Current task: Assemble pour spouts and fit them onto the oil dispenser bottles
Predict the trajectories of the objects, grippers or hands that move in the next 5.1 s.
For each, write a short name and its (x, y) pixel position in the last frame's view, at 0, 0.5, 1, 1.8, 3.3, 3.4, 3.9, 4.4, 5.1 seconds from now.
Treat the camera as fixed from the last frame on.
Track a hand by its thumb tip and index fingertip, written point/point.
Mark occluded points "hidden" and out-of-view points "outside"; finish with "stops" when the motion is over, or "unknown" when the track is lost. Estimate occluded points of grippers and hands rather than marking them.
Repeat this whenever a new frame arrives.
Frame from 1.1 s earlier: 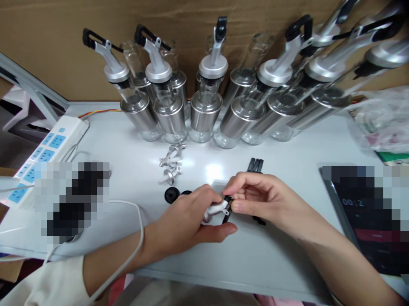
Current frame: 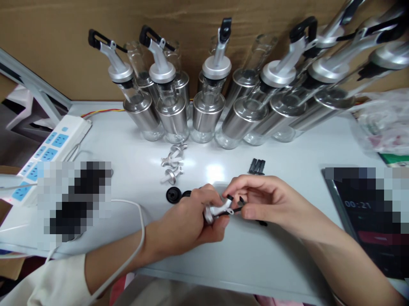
silver pour spout with black lever and stopper: (217, 211) (218, 218) (215, 212) hidden outside hidden hidden (284, 154) (297, 153)
glass bottle with steel sleeve: (242, 88) (242, 88) (242, 88) (242, 88) (244, 64) outside hidden (225, 213) (227, 218)
left hand: (222, 218)/(220, 207) (226, 232)/(225, 211) (227, 236)/(223, 207) unknown
right hand: (239, 214)/(226, 199) (237, 220)/(234, 209) (237, 213)/(232, 204) unknown

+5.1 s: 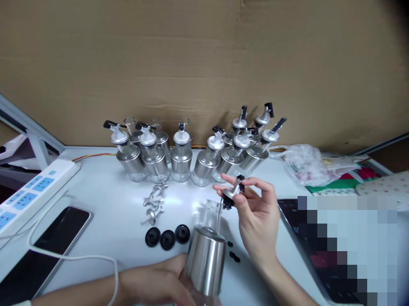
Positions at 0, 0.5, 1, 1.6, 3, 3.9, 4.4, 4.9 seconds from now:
silver pour spout with black lever and stopper: (232, 192) (224, 192) (211, 190) (199, 189) (189, 197) (223, 168) (224, 162) (220, 145)
glass bottle with steel sleeve: (206, 259) (208, 264) (204, 260) (198, 255) (197, 262) (209, 197) (209, 182) (208, 171)
steel-sleeved glass bottle with spout: (206, 165) (206, 165) (206, 165) (206, 165) (206, 165) (206, 165) (204, 160) (202, 153)
left hand: outside/(216, 298) outside/(218, 294) outside/(219, 298) outside/(217, 293) outside/(227, 297) (200, 252)/(218, 266) (203, 253)/(217, 265) (205, 256)/(216, 264)
right hand: (234, 189)/(244, 187) (238, 185)/(238, 183) (209, 211)/(211, 190) (199, 215)/(201, 188) (190, 256)/(193, 199) (212, 205)/(208, 197) (224, 192)/(216, 187) (213, 198)/(209, 179)

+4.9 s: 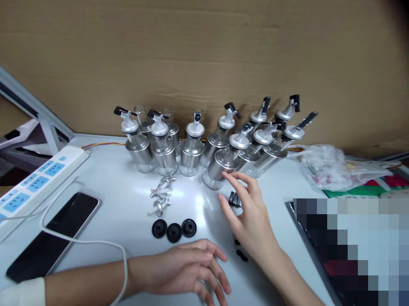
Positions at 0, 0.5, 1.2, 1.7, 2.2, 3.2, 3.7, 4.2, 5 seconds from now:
silver pour spout with black lever and stopper: (240, 139) (234, 131) stops
glass bottle with steel sleeve: (222, 166) (218, 158) stops
silver spout body: (158, 207) (158, 207) (158, 207) (161, 212) (203, 215) (205, 221) stops
small black spout tip: (237, 242) (237, 242) (237, 242) (237, 242) (237, 242) (237, 242) (238, 242) (221, 206) (215, 207)
left hand: (215, 254)/(224, 262) (216, 258)/(223, 262) (211, 255)/(232, 287) (208, 253)/(236, 288) (200, 219)/(217, 242) (208, 229)/(208, 247) (208, 228)/(211, 244) (209, 228)/(210, 246) (207, 228)/(203, 248)
right hand: (224, 195)/(222, 175) (220, 195)/(220, 171) (177, 243)/(171, 219) (161, 236)/(158, 219) (205, 219)/(214, 218) (216, 208)/(215, 215) (243, 244)/(233, 245) (223, 205)/(217, 207) (214, 200)/(207, 207)

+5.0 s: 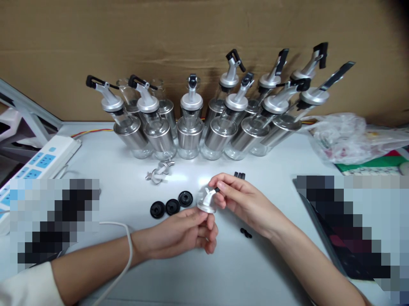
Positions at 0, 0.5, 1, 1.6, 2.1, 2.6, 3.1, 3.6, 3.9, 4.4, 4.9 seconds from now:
silver spout body: (206, 202) (206, 204) (207, 205) (228, 189) (240, 183) (231, 189) (225, 193) (216, 193) (216, 193) (215, 198) (215, 199)
small black spout tip: (217, 190) (219, 190) (220, 194) (240, 175) (251, 168) (244, 177) (239, 182) (231, 189) hidden hidden hidden
round black ribbed stopper: (185, 199) (185, 199) (185, 199) (195, 200) (204, 201) (217, 221) (205, 207) (204, 205) (207, 202) stops
left hand: (209, 211)/(206, 230) (209, 211)/(208, 230) (208, 210)/(207, 231) (196, 223)/(209, 220) (196, 209)/(212, 202) (211, 213)/(204, 214) (200, 199)/(194, 209) (200, 207)/(195, 206) (204, 206)/(196, 206) (203, 205)/(197, 204) (201, 207)/(199, 186)
right hand: (215, 182)/(208, 189) (217, 188)/(201, 195) (218, 188)/(204, 196) (237, 170)/(225, 178) (247, 161)/(243, 176) (239, 171)/(230, 180) (229, 178)/(223, 185) (226, 185)/(217, 187) (219, 183)/(220, 188) (217, 190)/(216, 194) (217, 191)/(219, 197)

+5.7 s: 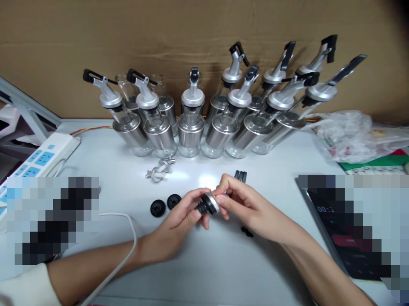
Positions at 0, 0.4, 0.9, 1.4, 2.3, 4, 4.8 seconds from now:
silver spout body: (213, 202) (212, 204) (209, 200) (208, 201) (206, 213) (202, 219) (199, 199)
round black ribbed stopper: (206, 205) (206, 207) (205, 205) (207, 208) (206, 222) (202, 227) (194, 207)
left hand: (202, 208)/(211, 194) (202, 209)/(209, 197) (202, 208)/(203, 200) (206, 216)/(202, 201) (208, 232)/(203, 211) unknown
right hand: (215, 195)/(221, 204) (213, 195)/(219, 206) (215, 198)/(210, 201) (216, 221)/(206, 202) (214, 232)/(210, 219) (215, 238)/(211, 228) (214, 200)/(211, 203)

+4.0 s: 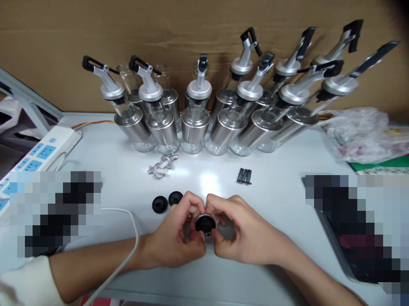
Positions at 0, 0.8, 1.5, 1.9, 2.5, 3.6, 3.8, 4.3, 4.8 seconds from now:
silver spout body: (205, 217) (202, 197) (199, 202) (201, 205) (198, 207) stops
small black spout tip: hidden (202, 180) (205, 187) (208, 191) (208, 193) (210, 196) (211, 199) (209, 196) (208, 195)
round black ribbed stopper: (205, 225) (197, 204) (193, 207) (192, 209) (189, 210) (189, 210) (189, 213) (188, 210) (188, 210)
black flip lever: (240, 175) (240, 175) (221, 201) (219, 222) (216, 211) (212, 207) (214, 211) (212, 208) (211, 206)
right hand: (218, 236)/(215, 226) (218, 198)/(214, 201) (233, 204)/(229, 207) (225, 216)/(219, 225) (218, 205)/(214, 209) (214, 200)/(208, 199) (214, 203)/(208, 203) (213, 203)/(209, 200) (208, 204)/(207, 199)

